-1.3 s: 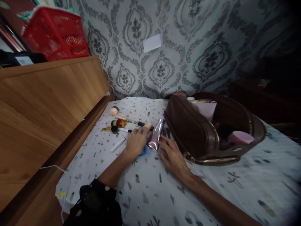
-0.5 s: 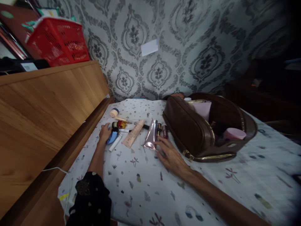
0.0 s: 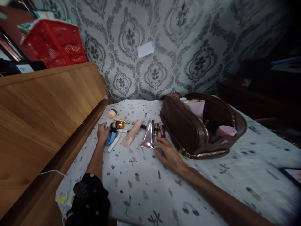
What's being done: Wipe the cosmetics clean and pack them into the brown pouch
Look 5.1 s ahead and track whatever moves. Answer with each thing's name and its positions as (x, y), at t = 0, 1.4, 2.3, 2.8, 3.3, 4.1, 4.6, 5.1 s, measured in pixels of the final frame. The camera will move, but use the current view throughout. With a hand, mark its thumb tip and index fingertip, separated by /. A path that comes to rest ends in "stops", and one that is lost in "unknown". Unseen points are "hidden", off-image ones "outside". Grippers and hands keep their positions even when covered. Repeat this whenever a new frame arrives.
blue cleaning cloth: (111, 137) (147, 160) (150, 162) (150, 162) (150, 164) (151, 166) (171, 155) (193, 143)
small cream-colored jar: (106, 127) (156, 148) (157, 143) (156, 148) (160, 142) (157, 149) (210, 156) (248, 118)
left hand: (109, 127)/(107, 123) (154, 135)/(156, 136) (156, 136)/(159, 137) (154, 136)/(160, 137) (159, 140)/(160, 138) (153, 133)/(157, 136) (198, 144)/(211, 135) (194, 141)/(208, 138)
right hand: (157, 149)/(152, 145) (156, 153)/(155, 146) (160, 147)/(157, 139) (154, 154)/(157, 146) (157, 147)/(158, 143) (157, 156)/(154, 144) (209, 163)/(204, 151) (246, 126)/(245, 112)

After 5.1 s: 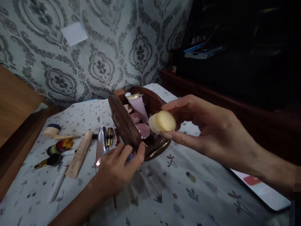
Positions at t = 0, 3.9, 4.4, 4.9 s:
small cream-colored jar: (163, 122) hidden (147, 138) hidden
left hand: (131, 154)/(144, 145) (137, 152)/(146, 147) (137, 152)/(145, 149) (135, 157)/(145, 147)

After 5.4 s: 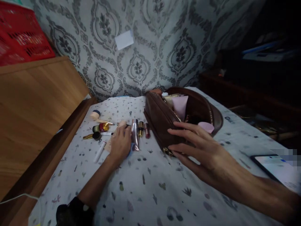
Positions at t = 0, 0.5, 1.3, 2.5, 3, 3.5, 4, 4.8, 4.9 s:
blue cleaning cloth: (131, 148) (118, 153) (119, 157) hidden (128, 161) (124, 163) (129, 153) (130, 158) (131, 158)
black cosmetic tube: (129, 126) (129, 126) (129, 126) (128, 133) (137, 141) (136, 144) (136, 151) (139, 170) (140, 169)
metallic pink tube: (135, 136) (135, 136) (126, 141) (123, 132) stops
left hand: (129, 135)/(131, 127) (116, 134)/(113, 133) (125, 138)/(127, 136) (134, 144)/(138, 141) (131, 145)/(132, 143) (128, 144)/(131, 143) (129, 129)/(127, 123) (131, 132)/(134, 132) (132, 132)/(136, 133)
right hand: (175, 150)/(169, 151) (137, 156)/(131, 147) (138, 149)/(130, 150) (144, 139)/(138, 135) (138, 147)/(135, 140) (137, 153)/(134, 141) (136, 153)/(135, 144) (134, 159)/(135, 152) (134, 158)/(136, 151)

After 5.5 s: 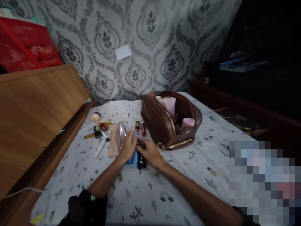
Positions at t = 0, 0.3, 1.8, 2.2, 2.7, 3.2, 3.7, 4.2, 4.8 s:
blue cleaning cloth: (134, 156) (131, 154) (106, 137) (104, 143) (105, 145) (135, 151) (144, 151) (137, 154) (145, 147)
red jar with gold lid: (104, 126) (104, 126) hidden hidden hidden (133, 138) (146, 137) (145, 138) (148, 146)
black cosmetic tube: (141, 157) (141, 155) (132, 156) (132, 157) (134, 163) stops
left hand: (136, 135)/(138, 132) (132, 133)/(136, 134) (108, 128)/(105, 126) (110, 130)/(108, 128) (109, 130)/(103, 131) (137, 140)/(131, 134) (148, 133)/(145, 138) (139, 146)/(136, 137) (147, 136)/(146, 134)
right hand: (136, 146)/(136, 146) (135, 146)/(134, 139) (129, 157)/(126, 149) (132, 154)/(129, 150) (139, 154)/(136, 152) (137, 157)/(136, 141) (140, 154)/(139, 132) (139, 152)/(140, 134) (145, 149)/(142, 136)

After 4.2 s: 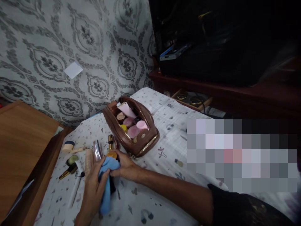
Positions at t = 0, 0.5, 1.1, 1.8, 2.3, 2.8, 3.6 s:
blue cleaning cloth: (107, 179) (113, 166) (111, 171) (108, 178) (106, 174) (105, 175) (113, 139)
red jar with gold lid: (112, 156) (115, 165) (110, 160) (108, 167) (107, 164) (106, 163) (125, 116)
left hand: (107, 169)/(104, 158) (112, 154)/(114, 150) unknown
right hand: (108, 176)/(108, 153) (114, 169)/(107, 156) (103, 173)/(107, 150) (106, 178)/(104, 155) (105, 173)/(102, 152) (104, 174)/(101, 151) (123, 122)/(118, 111)

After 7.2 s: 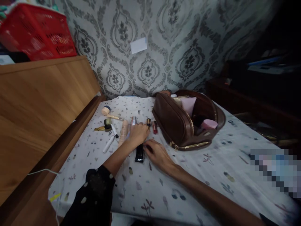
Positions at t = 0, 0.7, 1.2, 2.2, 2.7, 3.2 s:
blue cleaning cloth: hidden hidden hidden (144, 145) (127, 143) (137, 137)
black and gold lipstick: (149, 122) (152, 135) (148, 138) (157, 142) (150, 141) (153, 143)
left hand: (148, 129)/(145, 130) (156, 143)/(153, 138) (141, 146)/(143, 143) (147, 132)/(143, 142) (140, 135)/(137, 136) (135, 139)/(139, 133)
right hand: (147, 148)/(143, 148) (156, 135)/(153, 132) (151, 139)/(151, 137) (148, 144)/(149, 142) (152, 138)/(154, 142) (151, 140)/(154, 143)

